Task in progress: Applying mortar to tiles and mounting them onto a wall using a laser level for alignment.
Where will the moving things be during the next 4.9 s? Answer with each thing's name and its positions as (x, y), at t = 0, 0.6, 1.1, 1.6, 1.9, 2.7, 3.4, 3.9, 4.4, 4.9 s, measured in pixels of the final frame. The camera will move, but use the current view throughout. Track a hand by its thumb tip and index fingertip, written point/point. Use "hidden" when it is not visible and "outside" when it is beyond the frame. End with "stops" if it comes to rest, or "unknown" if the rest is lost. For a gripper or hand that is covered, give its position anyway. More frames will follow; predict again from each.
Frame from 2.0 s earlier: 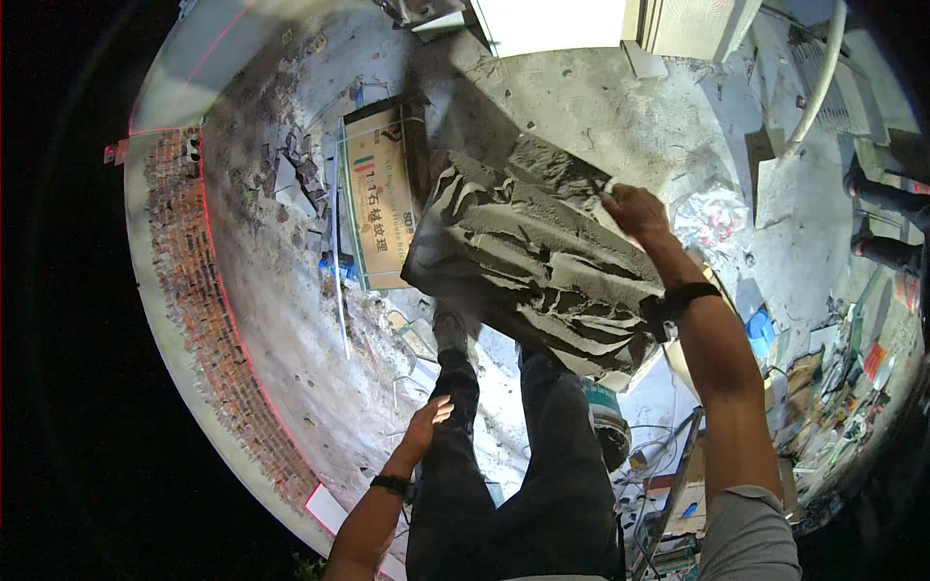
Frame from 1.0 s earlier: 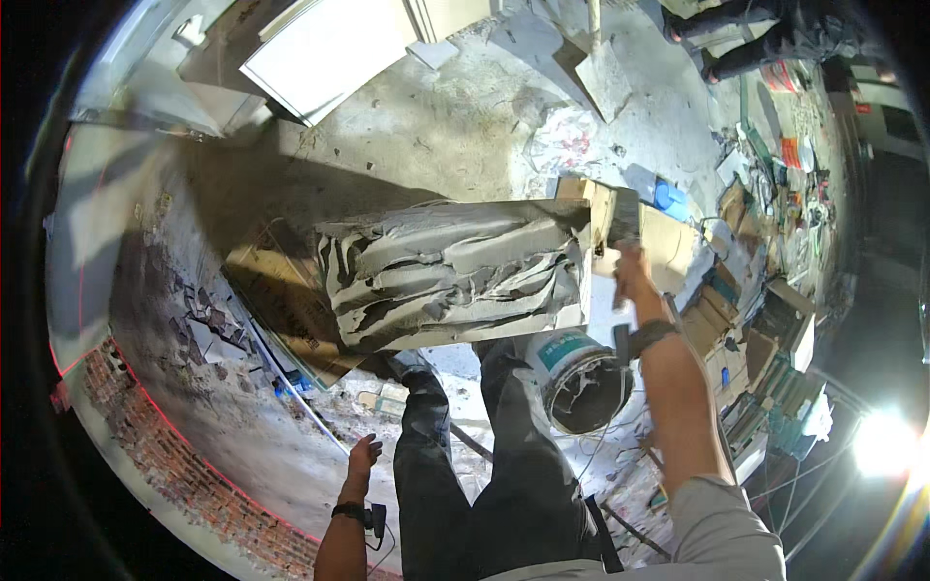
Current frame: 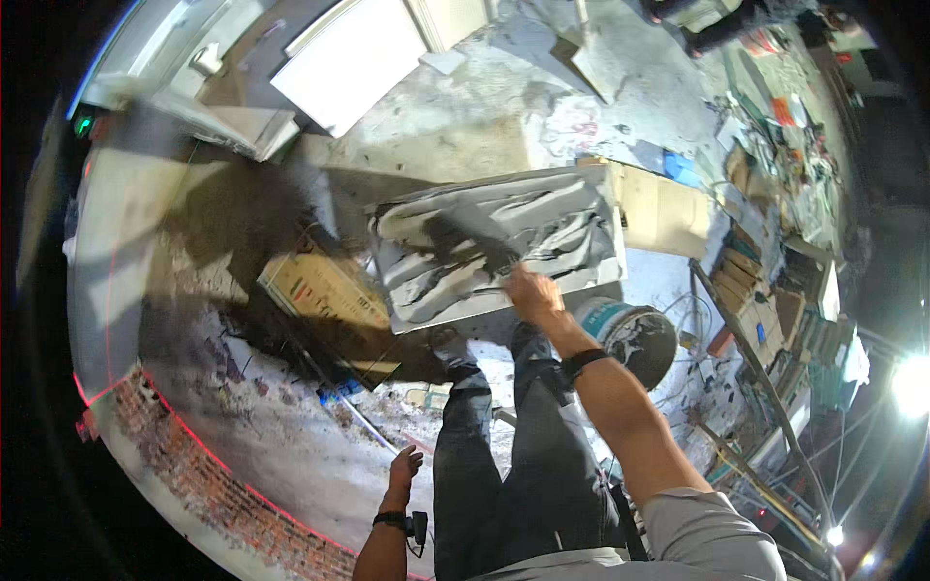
mortar trowel: (487, 247) (455, 302) (604, 255) (629, 279) (612, 298) (629, 261) (612, 180) (631, 232) (593, 305) (573, 287)
left hand: (410, 450)/(415, 446) (437, 426)/(441, 415) (407, 431)/(416, 428) (439, 406)/(447, 403) (433, 410)/(440, 412) (509, 382)/(510, 381) (500, 410)/(502, 407) (492, 402)/(500, 401) (470, 424)/(479, 420) (390, 465)/(397, 459)
right hand: (505, 282)/(520, 277) (459, 341)/(459, 343) (615, 291)/(626, 285) (648, 298)/(649, 313) (628, 337)/(626, 340) (647, 288)/(642, 296) (639, 185)/(649, 191) (661, 235)/(675, 248) (619, 329)/(621, 343) (583, 308)/(589, 310)

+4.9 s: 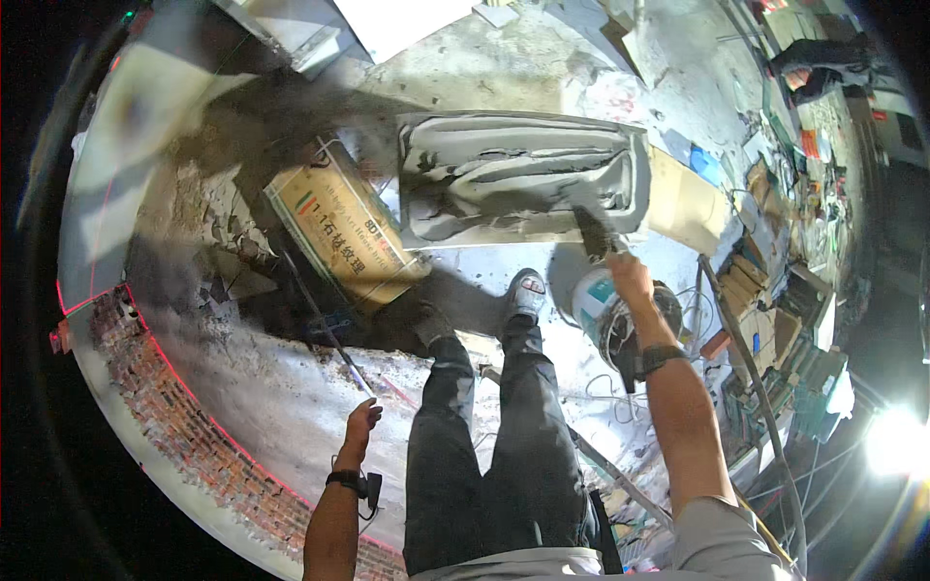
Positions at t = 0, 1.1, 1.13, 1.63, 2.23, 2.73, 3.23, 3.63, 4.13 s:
mortar trowel: (597, 237) (478, 170) (477, 155) (399, 170) (429, 125) (406, 133) (447, 248) (470, 229) (578, 227)
left hand: (367, 402)/(376, 399) (378, 416)/(388, 411) (377, 416)/(388, 411) (380, 401)/(394, 395) (377, 412)/(389, 406) (378, 400)/(392, 395) (380, 403)/(394, 398) (383, 402)/(396, 398) (376, 404)/(385, 401)
right hand: (604, 258)/(608, 264) (508, 193)/(524, 182) (507, 182)/(523, 172) (421, 179)/(431, 193) (455, 148)/(473, 146) (431, 139)/(445, 152) (477, 246)/(496, 256) (501, 250)/(515, 252) (601, 260)/(613, 256)

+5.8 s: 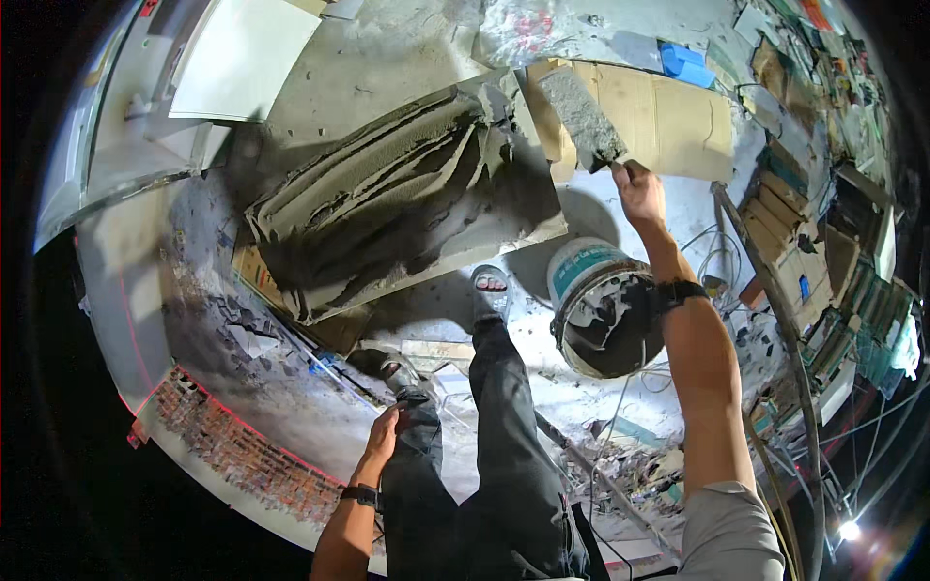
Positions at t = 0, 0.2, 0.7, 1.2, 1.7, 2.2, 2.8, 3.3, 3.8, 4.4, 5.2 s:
mortar trowel: (589, 128) (557, 229) (619, 375) (603, 376) (585, 378) (585, 378) hidden hidden hidden hidden hidden
large rectangular tile with mortar backing: (407, 193) (407, 193) (407, 193) (407, 193) (407, 205) (398, 233) (342, 274) (344, 214) (419, 187) (236, 357) (190, 425)
left hand: (394, 409)/(407, 405) (411, 405)/(423, 398) (358, 397)/(365, 389) (285, 319)/(299, 309) (305, 309)/(318, 304) (305, 326)/(318, 336) (247, 367)/(261, 350) (244, 315)/(271, 293) unknown
right hand: (616, 172)/(620, 178) (593, 277)/(589, 281) (615, 432)/(629, 424) (600, 302)/(605, 284) (585, 238)/(592, 224) (591, 256)/(593, 250) (623, 208)/(615, 203) (588, 108)/(595, 85) (561, 117)/(568, 93) (122, 393)/(121, 360) (115, 370)/(119, 366)

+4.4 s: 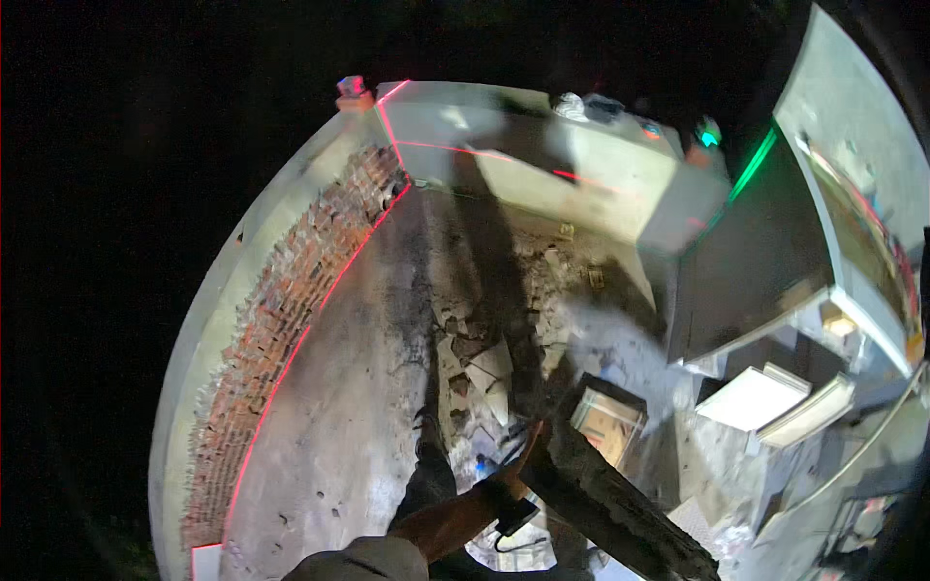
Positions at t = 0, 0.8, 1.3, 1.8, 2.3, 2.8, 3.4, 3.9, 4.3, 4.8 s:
large rectangular tile with mortar backing: (618, 508) (399, 272) (432, 212) (475, 207) (481, 189) (484, 185) (468, 174) (500, 186) (504, 185) (475, 177)
right hand: (744, 552)/(748, 541) (543, 196)/(537, 197) (533, 150)/(532, 156) (532, 181)/(539, 185) (519, 179)/(526, 178) (513, 174)/(522, 176) (516, 172)/(524, 173) (523, 173)/(532, 175) stops

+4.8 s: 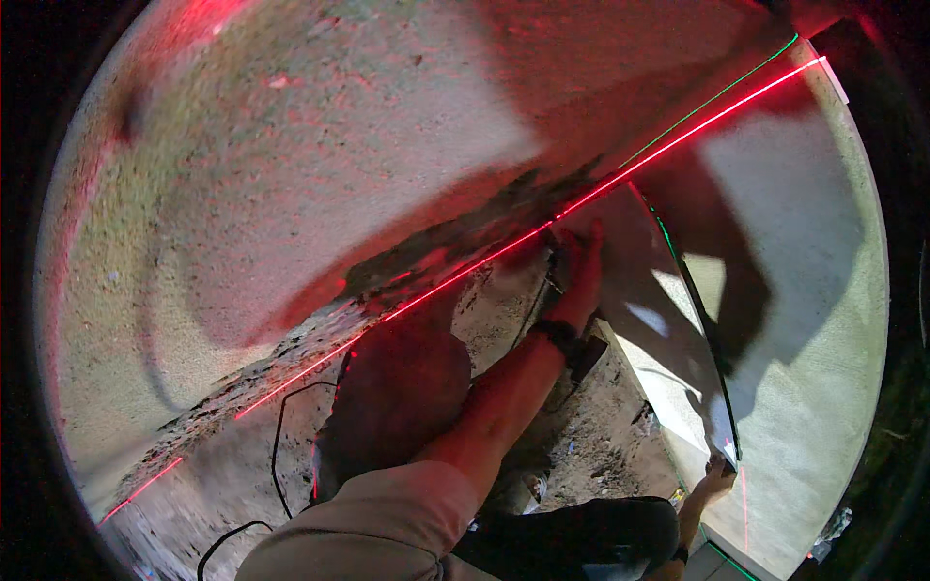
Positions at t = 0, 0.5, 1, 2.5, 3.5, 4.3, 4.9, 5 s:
large rectangular tile with mortar backing: (661, 320) (655, 316) (652, 316) (639, 336) (641, 337) (654, 344) (640, 339) (635, 340)
left hand: (586, 235)/(593, 229) (582, 231)/(590, 227) (580, 233)/(602, 237) (573, 215)/(584, 217) (611, 251)/(604, 232) (661, 292)/(644, 243) (629, 280)/(624, 231) (604, 242)/(606, 230)
right hand: (726, 456)/(727, 457) (721, 455)/(723, 458) (717, 454)/(722, 456) (664, 427)/(654, 400) (679, 428)/(684, 399) (690, 425)/(691, 398) stops

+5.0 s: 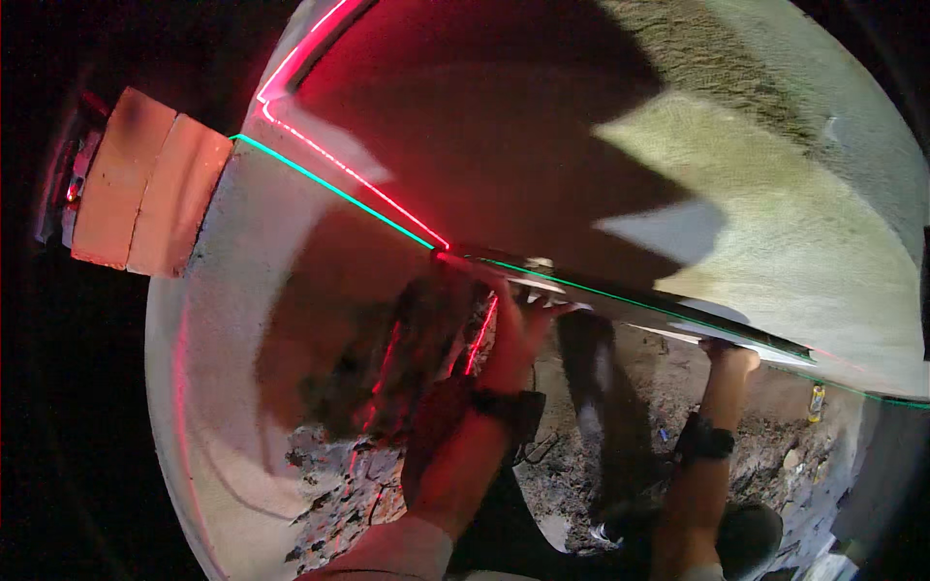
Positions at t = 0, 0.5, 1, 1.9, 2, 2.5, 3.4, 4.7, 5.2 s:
large rectangular tile with mortar backing: (625, 315) (659, 319) (673, 329) (667, 329) (663, 323) (650, 313) (646, 321) (640, 299) (639, 299)
left hand: (505, 276)/(516, 255) (494, 281)/(497, 252) (481, 272)/(517, 250) (535, 305)/(504, 264) (528, 297)/(510, 260) (523, 269)/(531, 258) (592, 319)/(567, 296) (528, 277)/(512, 264) (529, 279)/(518, 259)
right hand: (757, 331)/(743, 307) (783, 365)/(778, 335) (789, 362)/(785, 335) (792, 361)/(785, 332) (790, 363)/(777, 335) (714, 345)/(734, 347) (677, 403)/(677, 398) (667, 321)/(667, 321) (776, 345)/(763, 324)

